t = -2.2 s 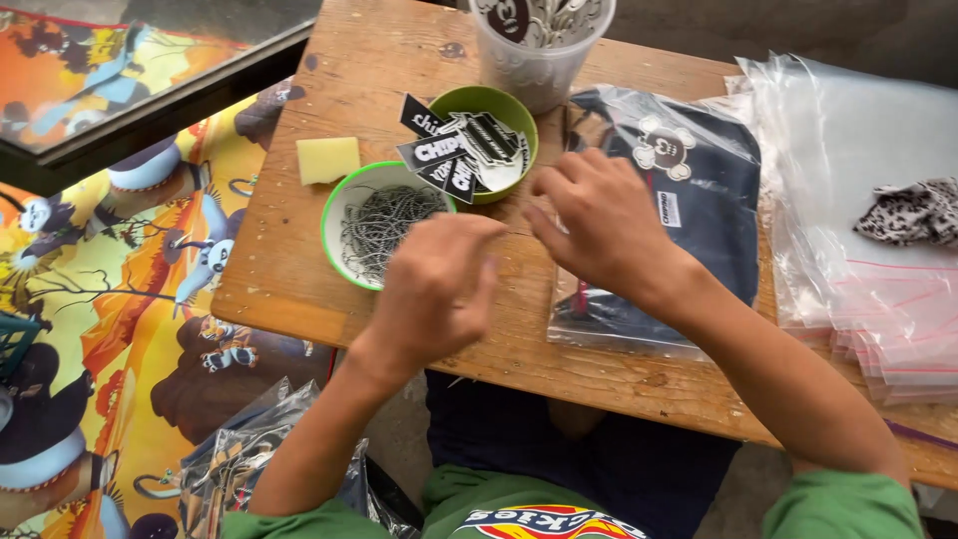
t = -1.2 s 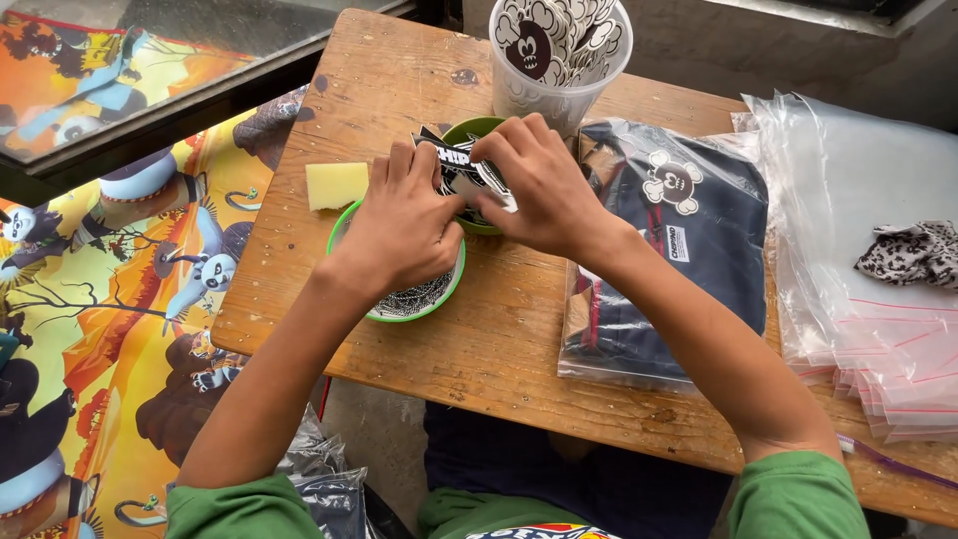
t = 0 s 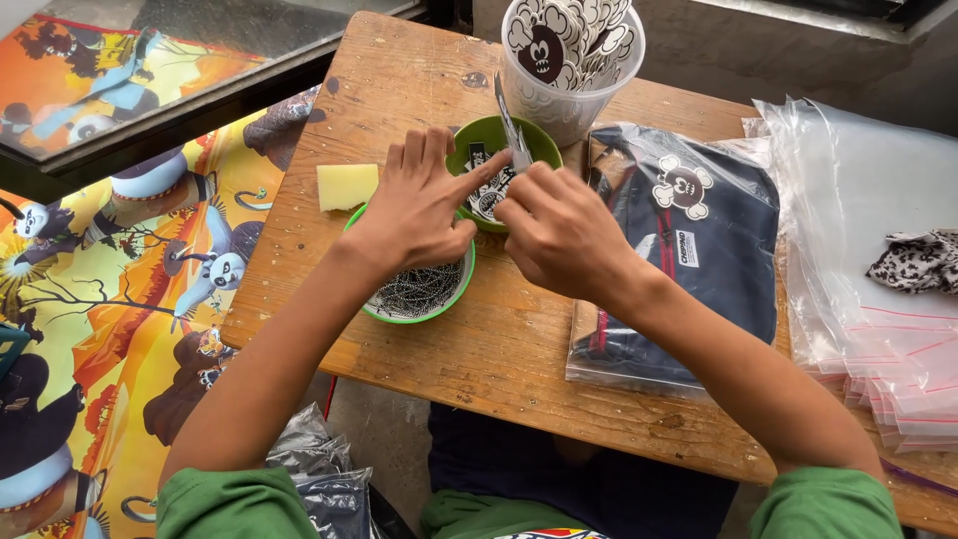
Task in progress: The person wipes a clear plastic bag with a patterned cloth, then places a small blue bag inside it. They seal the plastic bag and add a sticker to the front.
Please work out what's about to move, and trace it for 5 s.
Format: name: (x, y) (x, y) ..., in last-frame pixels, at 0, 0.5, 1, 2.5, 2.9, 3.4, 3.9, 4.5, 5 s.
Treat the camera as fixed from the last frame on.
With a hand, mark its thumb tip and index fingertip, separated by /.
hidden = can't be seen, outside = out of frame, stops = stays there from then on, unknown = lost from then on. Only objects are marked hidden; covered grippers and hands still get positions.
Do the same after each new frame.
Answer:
navy pouch in clear zip bag: (677, 256) (677, 256) (677, 256) (687, 254) (700, 249) (694, 248) (694, 251) (694, 247) (700, 245)
small square sticker with round logo: hidden hidden hidden (746, 407) (700, 396) (721, 294) stops
bunch of black CHIP stickers: (512, 135) (516, 136) (520, 128) (475, 182) stops
left hand: (455, 228)/(494, 162) (460, 231)/(516, 153) (471, 201)/(517, 163) (660, 362)/(667, 351) (692, 346)/(684, 350) (694, 365)/(675, 366) (666, 385)/(697, 352) (645, 372)/(671, 351) (641, 364)/(657, 352)
right hand: (516, 227)/(507, 215) (519, 243)/(508, 210) (501, 217)/(515, 219) (760, 415)/(760, 410) (707, 439)/(725, 399) (663, 354)/(719, 301) (671, 402)/(696, 352) (793, 392)/(797, 395) (797, 395)/(790, 393)

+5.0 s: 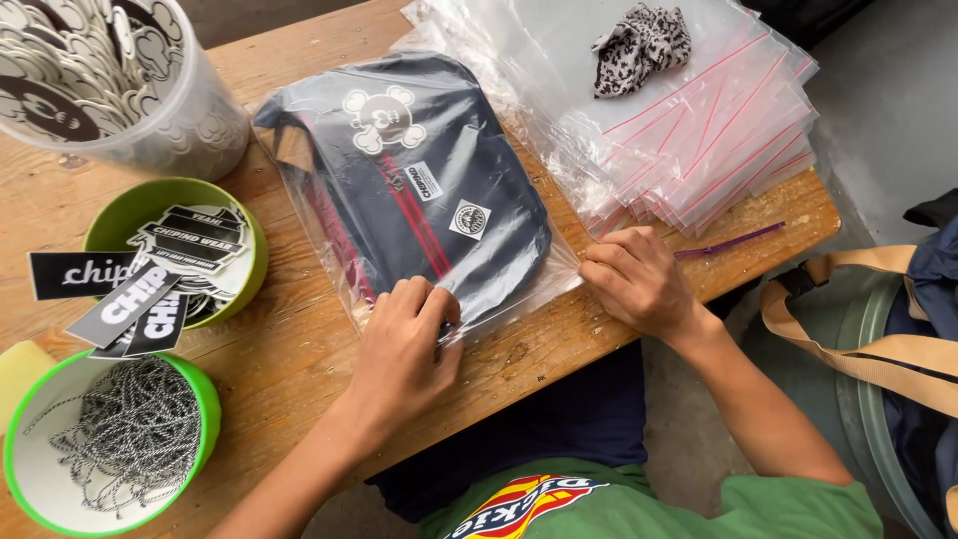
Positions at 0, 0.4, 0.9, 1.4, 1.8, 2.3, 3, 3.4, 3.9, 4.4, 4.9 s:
left hand: (449, 336)/(448, 321) (454, 337)/(452, 322) (480, 352)/(462, 292) (429, 352)/(397, 247) (467, 361)/(392, 246) (474, 347)/(388, 247) (468, 340)/(395, 245) (450, 340)/(470, 269) (462, 352)/(471, 289) stops
right hand: (586, 268)/(579, 271) (572, 274)/(574, 275) (568, 300)/(570, 264) (493, 314)/(476, 226) (483, 279)/(474, 181) (426, 213)/(425, 115) (455, 235)/(441, 170) (571, 266)/(583, 258) (580, 257)/(581, 267) (589, 273)/(581, 277) (574, 274)/(577, 277)

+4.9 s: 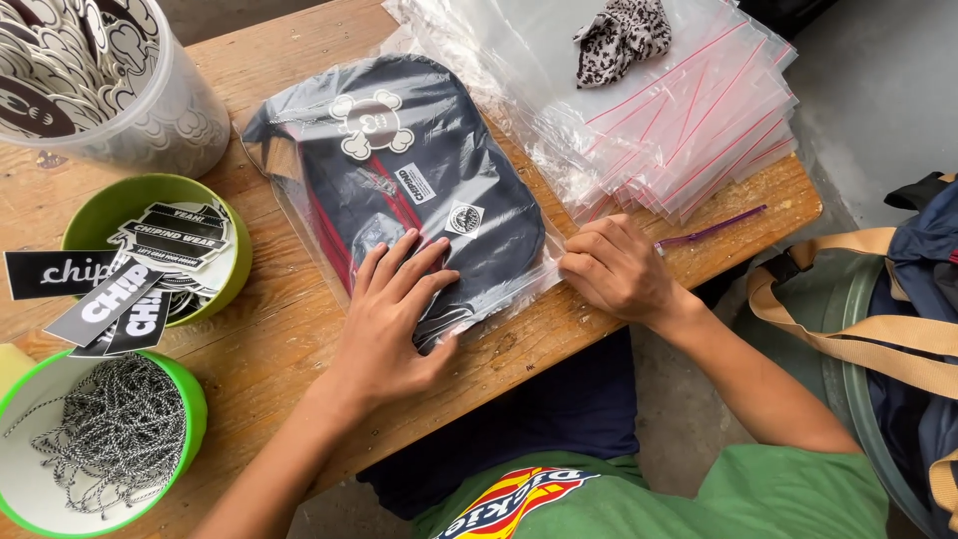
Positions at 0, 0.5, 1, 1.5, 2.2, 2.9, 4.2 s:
right hand: (560, 259)/(562, 262) (553, 261)/(560, 266) (544, 264)/(551, 268) (542, 269)/(543, 273) (529, 275)/(530, 280) (519, 281)/(520, 284) (508, 288)/(505, 293)

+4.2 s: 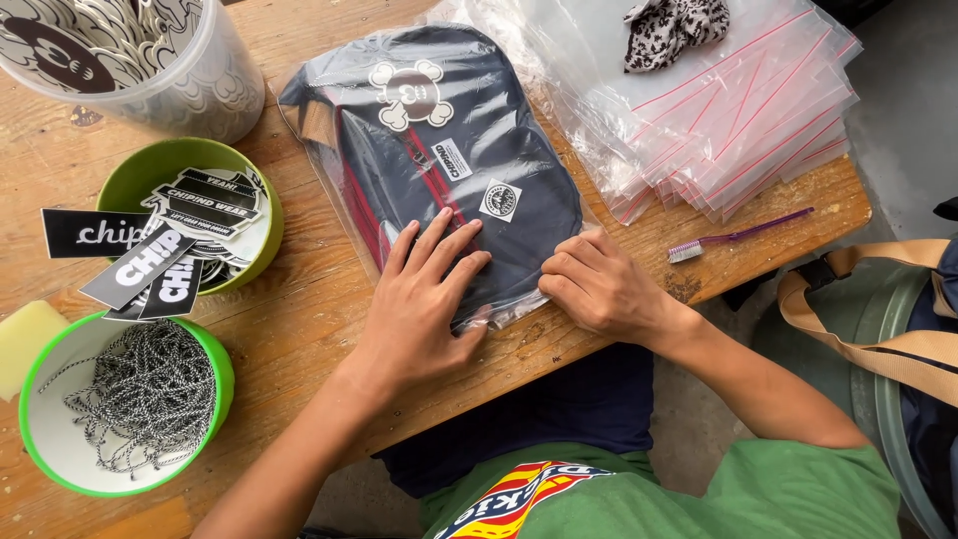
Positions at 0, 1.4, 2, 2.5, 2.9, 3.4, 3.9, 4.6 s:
right hand: (544, 277)/(540, 282) (541, 279)/(530, 284) (522, 282)/(524, 285) (528, 282)/(528, 287) (533, 279)/(532, 283) (529, 283)/(528, 286) (527, 287)/(523, 290) (523, 295)/(515, 298)

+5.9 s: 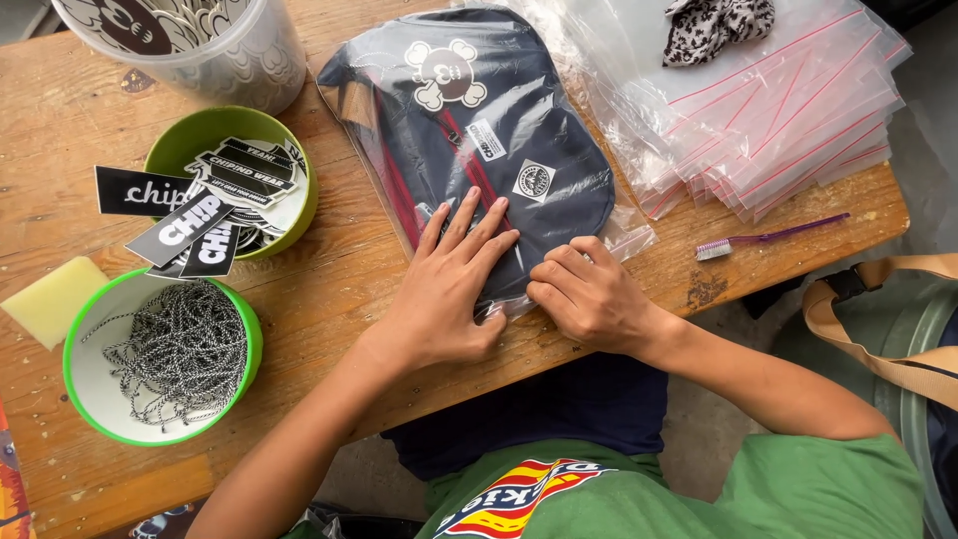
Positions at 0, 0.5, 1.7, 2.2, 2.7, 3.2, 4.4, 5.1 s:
left hand: (494, 320)/(515, 239) (487, 328)/(517, 239) (486, 329)/(517, 239) (483, 334)/(520, 238) (479, 331)/(520, 237) (475, 342)/(519, 236) (483, 299)/(527, 236) (478, 282)/(524, 232)
right hand: (532, 285)/(529, 288) (527, 286)/(521, 289) (526, 289)/(518, 289) (521, 293)/(516, 293) (517, 295)/(510, 294) (513, 298)/(508, 295) (501, 306)/(498, 303) (490, 312)/(490, 307)

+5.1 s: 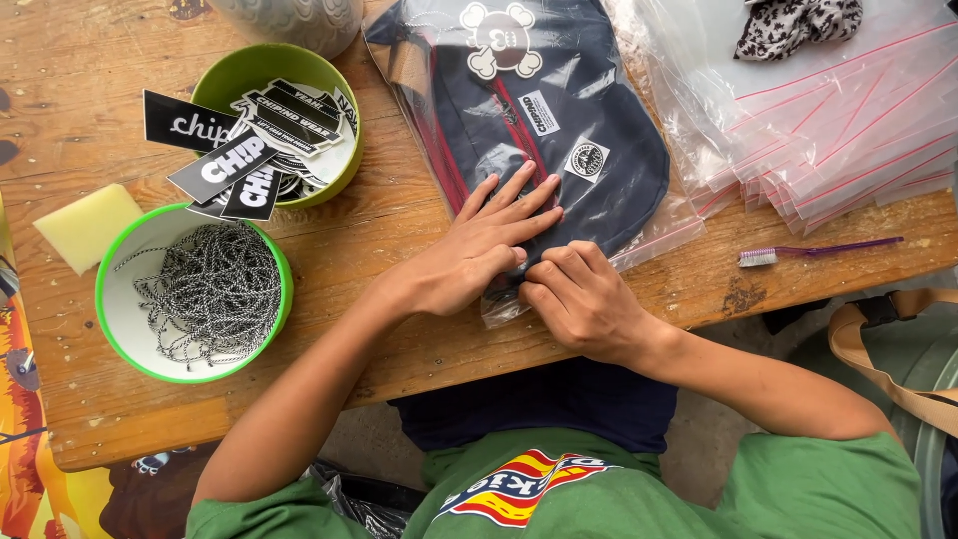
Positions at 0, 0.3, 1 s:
navy pouch in clear zip bag: (524, 135) (525, 134) (511, 168)
left hand: (517, 258)/(568, 213) (517, 258)/(566, 215) (543, 281)/(557, 225)
right hand: (525, 290)/(523, 285) (524, 291)/(524, 286) (526, 73)/(547, 15)

